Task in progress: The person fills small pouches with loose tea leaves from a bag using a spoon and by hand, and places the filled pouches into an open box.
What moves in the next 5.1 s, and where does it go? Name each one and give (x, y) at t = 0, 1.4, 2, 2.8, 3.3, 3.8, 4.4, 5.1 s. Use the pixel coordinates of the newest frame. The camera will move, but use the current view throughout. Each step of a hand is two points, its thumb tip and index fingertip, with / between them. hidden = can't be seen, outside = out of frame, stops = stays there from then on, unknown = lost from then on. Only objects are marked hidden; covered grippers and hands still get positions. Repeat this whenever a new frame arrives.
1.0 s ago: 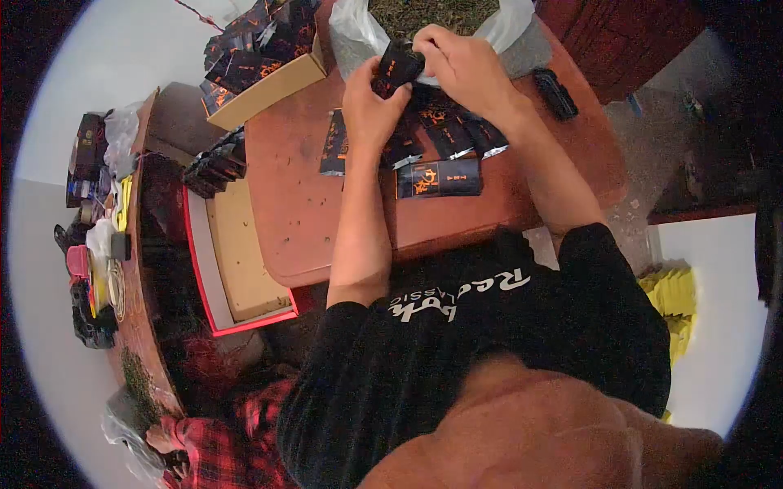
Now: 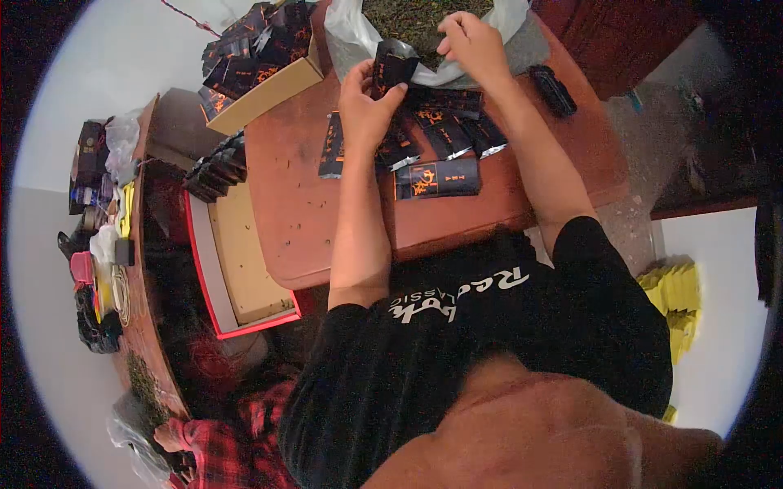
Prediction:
black tea pouch with orange print: (393, 68) (394, 72) (348, 72) (224, 182) (244, 165) (243, 166) (223, 173) hidden
metal spoon: hidden hidden (470, 50) (502, 57) (490, 58) (495, 62) (489, 63) (485, 75)
left hand: (402, 86)/(377, 65) (403, 89)/(375, 64) (361, 95)/(329, 74) (238, 184)/(220, 188) (258, 167)/(236, 167) (255, 172)/(237, 170) (231, 177)/(218, 170) (316, 150)/(344, 135)
right hand: (446, 23)/(440, 27) (416, 60)/(409, 51) (507, 50)/(496, 46) (538, 57)/(528, 51) (523, 56)/(514, 52) (530, 59)/(519, 55) (529, 62)/(516, 56) (528, 70)/(511, 69)

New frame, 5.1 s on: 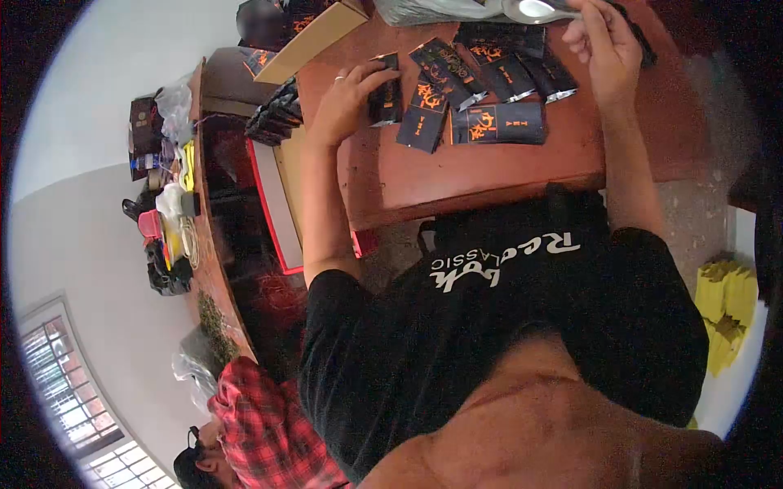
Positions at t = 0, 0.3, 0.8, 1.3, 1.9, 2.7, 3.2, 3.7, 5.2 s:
black tea pouch with orange print: (384, 89) (377, 105) (360, 70) (432, 31) (452, 45) (447, 52) (441, 43) (439, 48) (424, 17)
metal spoon: (542, 10) (541, 14) (534, 15) (496, 6) (500, 26) (482, 27) (480, 21) (467, 32) hidden
left hand: (367, 93)/(396, 76) (358, 105)/(382, 87) (371, 95)/(347, 62) (443, 51)/(418, 9) (453, 65)/(427, 20) (454, 67)/(436, 26) (450, 62)/(429, 30) (450, 63)/(432, 32) (434, 30)/(406, 11)
right hand: (592, 7)/(572, 5) (591, 11)/(570, 10) (585, 8)/(565, 8) (547, 16)/(525, 5) (532, 8)/(510, 9) (522, 28)/(502, 27) (525, 26)/(507, 18) (513, 29)/(492, 27) outside

